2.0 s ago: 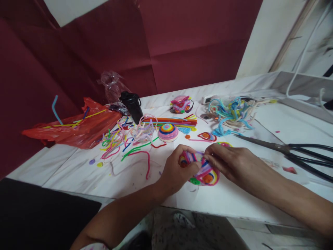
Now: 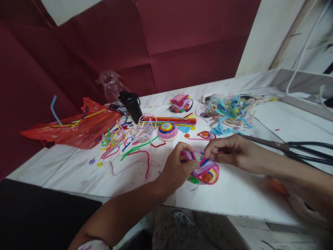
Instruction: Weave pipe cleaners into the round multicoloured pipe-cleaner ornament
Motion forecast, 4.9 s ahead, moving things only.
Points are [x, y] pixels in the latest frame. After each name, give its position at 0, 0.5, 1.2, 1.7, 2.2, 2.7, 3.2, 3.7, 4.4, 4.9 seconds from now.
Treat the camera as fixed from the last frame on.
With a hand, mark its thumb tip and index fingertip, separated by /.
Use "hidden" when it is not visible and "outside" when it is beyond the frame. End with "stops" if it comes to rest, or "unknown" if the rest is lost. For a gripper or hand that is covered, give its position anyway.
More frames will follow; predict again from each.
left hand: [197, 165]/[192, 154] [197, 165]/[192, 153] [197, 164]/[192, 154] [198, 164]/[192, 154] [191, 149]/[191, 149] [196, 151]/[192, 150] [196, 152]/[193, 150] stops
right hand: [205, 159]/[207, 163] [211, 156]/[208, 164] [207, 159]/[208, 160] [209, 163]/[206, 153] [208, 162]/[207, 148] [210, 163]/[213, 158] [212, 161]/[217, 162] [206, 162]/[202, 166] [204, 160]/[203, 165] [205, 159]/[204, 161]

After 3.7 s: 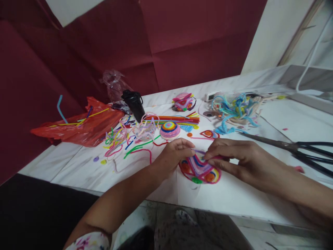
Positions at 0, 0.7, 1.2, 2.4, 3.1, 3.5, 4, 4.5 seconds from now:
left hand: [198, 154]/[193, 148] [199, 153]/[197, 150] [198, 153]/[196, 151] [198, 152]/[194, 150] [196, 168]/[205, 163] [191, 173]/[203, 165] [204, 160]/[205, 160] [211, 162]/[206, 151]
right hand: [208, 161]/[204, 165] [206, 159]/[205, 164] [208, 158]/[206, 160] [206, 164]/[205, 153] [207, 160]/[206, 146] stops

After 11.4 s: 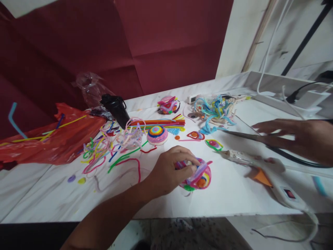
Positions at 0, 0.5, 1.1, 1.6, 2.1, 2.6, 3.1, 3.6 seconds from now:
round multicoloured pipe-cleaner ornament: [194, 174] [194, 175] [192, 177] [191, 177] [192, 177] [191, 178] [191, 177] [187, 171]
left hand: [194, 168]/[202, 166] [195, 174]/[198, 156] [187, 164]/[189, 156] [193, 163]/[185, 158] [192, 164]/[187, 157] [193, 168]/[197, 162] [190, 165]/[200, 165] [186, 158]/[193, 156]
right hand: [254, 131]/[252, 132] [200, 168]/[203, 171] [200, 170]/[203, 170] [197, 169]/[202, 170] [197, 169]/[201, 171] [197, 166]/[199, 168] [196, 163]/[195, 164] [264, 146]/[254, 145]

